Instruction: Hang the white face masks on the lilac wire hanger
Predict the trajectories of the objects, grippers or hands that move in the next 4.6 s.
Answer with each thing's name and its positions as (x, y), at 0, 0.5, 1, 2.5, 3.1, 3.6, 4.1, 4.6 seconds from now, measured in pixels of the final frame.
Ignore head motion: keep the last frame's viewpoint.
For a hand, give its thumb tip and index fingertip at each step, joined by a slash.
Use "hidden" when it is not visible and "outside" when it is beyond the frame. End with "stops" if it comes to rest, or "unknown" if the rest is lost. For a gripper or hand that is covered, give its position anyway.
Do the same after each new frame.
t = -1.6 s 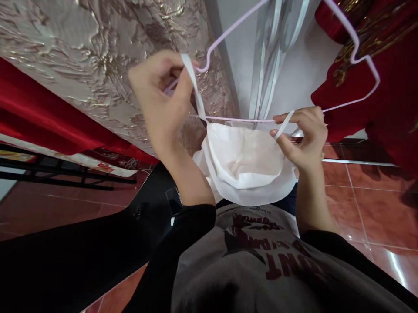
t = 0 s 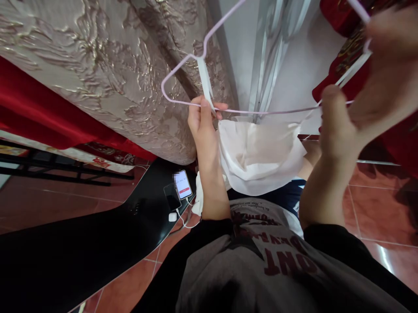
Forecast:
lilac wire hanger: (282, 54) (282, 55) (286, 50) (272, 53) (259, 51) (275, 51) (267, 53) (271, 50)
white mask-like cloth with straps: (260, 155) (249, 155) (242, 150) (260, 153) (248, 158) (242, 154) (246, 153) (253, 153)
left hand: (202, 91)/(211, 104) (208, 109)/(217, 124) (142, 95)/(141, 84) (192, 93)/(202, 105) (196, 98)/(205, 97) (167, 88)/(156, 71) (173, 68)/(159, 63) (185, 96)/(190, 96)
right hand: (321, 84)/(324, 42) (265, 116)/(258, 114) (264, 120)/(256, 113) (381, 66)/outside (270, 120)/(270, 112) (286, 119)/(283, 113) (275, 123)/(272, 115) (292, 117)/(294, 105)

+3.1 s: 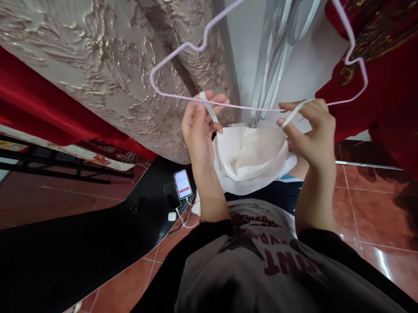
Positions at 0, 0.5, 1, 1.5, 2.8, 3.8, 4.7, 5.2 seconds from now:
lilac wire hanger: (266, 50) (282, 51) (274, 52) (278, 50) (286, 51) (289, 53) (281, 52) (292, 52)
white mask-like cloth with straps: (251, 158) (245, 154) (249, 153) (256, 153) (260, 154) (241, 149) (255, 153) (279, 158)
left hand: (201, 96)/(210, 95) (173, 85)/(162, 68) (178, 65)/(164, 60) (190, 94)/(194, 94) (188, 98)/(195, 101) (175, 89)/(190, 83) (198, 90)/(211, 104) (206, 90)/(216, 106)
right hand: (274, 120)/(274, 112) (291, 120)/(288, 114) (280, 124)/(276, 115) (297, 117)/(299, 106) (365, 68)/(329, 68) (271, 122)/(263, 112) (316, 89)/(332, 65) unknown

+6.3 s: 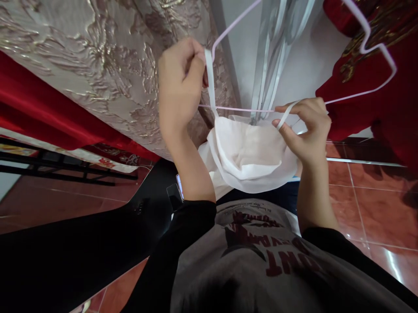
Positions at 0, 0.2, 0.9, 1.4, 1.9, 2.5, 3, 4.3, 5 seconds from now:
lilac wire hanger: (285, 52) (286, 52) (279, 53) (271, 52) (288, 52) (258, 53) (267, 54) (273, 53) (281, 54)
white mask-like cloth with straps: (250, 153) (253, 151) (274, 151) (256, 154) (251, 153) (254, 155) (258, 154) (240, 151) (251, 154)
left hand: (198, 64)/(205, 70) (182, 76)/(189, 86) (199, 101)/(211, 106) (206, 101)/(217, 106) (146, 83)/(164, 70) (202, 95)/(212, 104) (206, 97)/(216, 108) (180, 114)/(174, 101) (195, 67)/(196, 61)
right hand: (271, 125)/(272, 115) (268, 123)/(270, 114) (368, 79)/(376, 65) (262, 125)/(260, 108) (270, 120)/(263, 112) (320, 122)/(328, 110) (319, 106)/(302, 109) (269, 123)/(270, 110) (271, 127)/(272, 114)

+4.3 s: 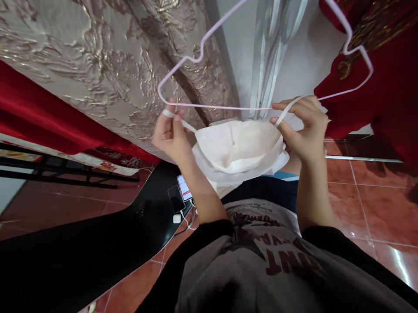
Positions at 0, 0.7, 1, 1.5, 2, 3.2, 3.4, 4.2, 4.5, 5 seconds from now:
lilac wire hanger: (269, 52) (277, 53) (276, 51) (272, 53) (276, 53) (263, 54) (261, 55) (263, 54) (276, 53) (265, 54)
white mask-like cloth with straps: (239, 151) (250, 154) (252, 155) (272, 153) (255, 156) (241, 151) (256, 157) (267, 148) (270, 152) (238, 151)
left hand: (179, 116)/(172, 104) (192, 69)/(193, 63) (174, 78)/(182, 89) (196, 98)/(203, 106) (195, 102)/(203, 108) (187, 96)/(196, 99) (197, 94)/(210, 107) (194, 91)/(209, 106) (203, 93)/(217, 106) (159, 112)/(151, 101)
right hand: (267, 123)/(268, 109) (269, 127)/(270, 114) (268, 124)/(269, 112) (374, 89)/(406, 59) (279, 103)/(275, 84) (261, 130)/(258, 112) (305, 112)/(321, 90) unknown

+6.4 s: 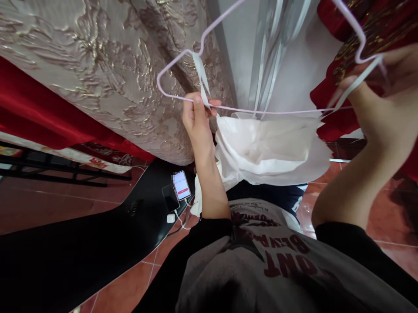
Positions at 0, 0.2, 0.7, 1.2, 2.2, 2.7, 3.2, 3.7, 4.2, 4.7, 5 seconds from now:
lilac wire hanger: (276, 56) (275, 53) (285, 55) (286, 56) (270, 53) (269, 54) (268, 54) (277, 56) (276, 54) (270, 50) (264, 50)
white mask-like cloth with straps: (269, 150) (253, 154) (249, 151) (244, 151) (256, 154) (268, 150) (247, 155) (242, 154) (248, 155) (271, 152) (268, 150)
left hand: (193, 87)/(205, 103) (195, 90)/(206, 104) (214, 103)/(222, 114) (136, 68)/(151, 56) (206, 91)/(209, 91) (203, 92)/(206, 92) (198, 99)/(203, 97) (193, 88)/(182, 58) (175, 76)/(181, 82) (194, 94)/(203, 99) (190, 94)/(200, 101)

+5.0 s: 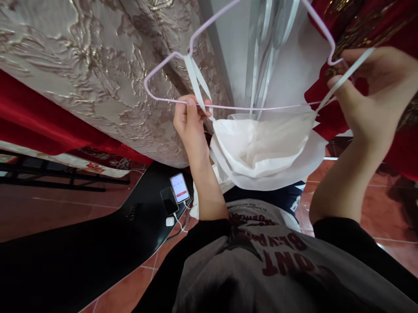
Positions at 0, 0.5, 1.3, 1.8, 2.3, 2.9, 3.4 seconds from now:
lilac wire hanger: (256, 54) (257, 55) (261, 58) (262, 58) (262, 57) (246, 56) (253, 57)
white mask-like cloth with straps: (264, 151) (264, 149) (245, 153) (248, 156) (238, 152) (254, 156) (261, 149)
left hand: (185, 98)/(194, 104) (191, 94)/(201, 106) (199, 102)/(202, 102) (193, 120)/(167, 108) (182, 63)/(209, 75) (184, 92)/(194, 105) (185, 92)/(194, 104)
right hand: (323, 81)/(333, 63) (338, 77)/(344, 63) (257, 123)/(252, 110) (261, 124)/(252, 113) (259, 126)/(251, 112) (304, 114)/(307, 91) (394, 75)/(415, 33)

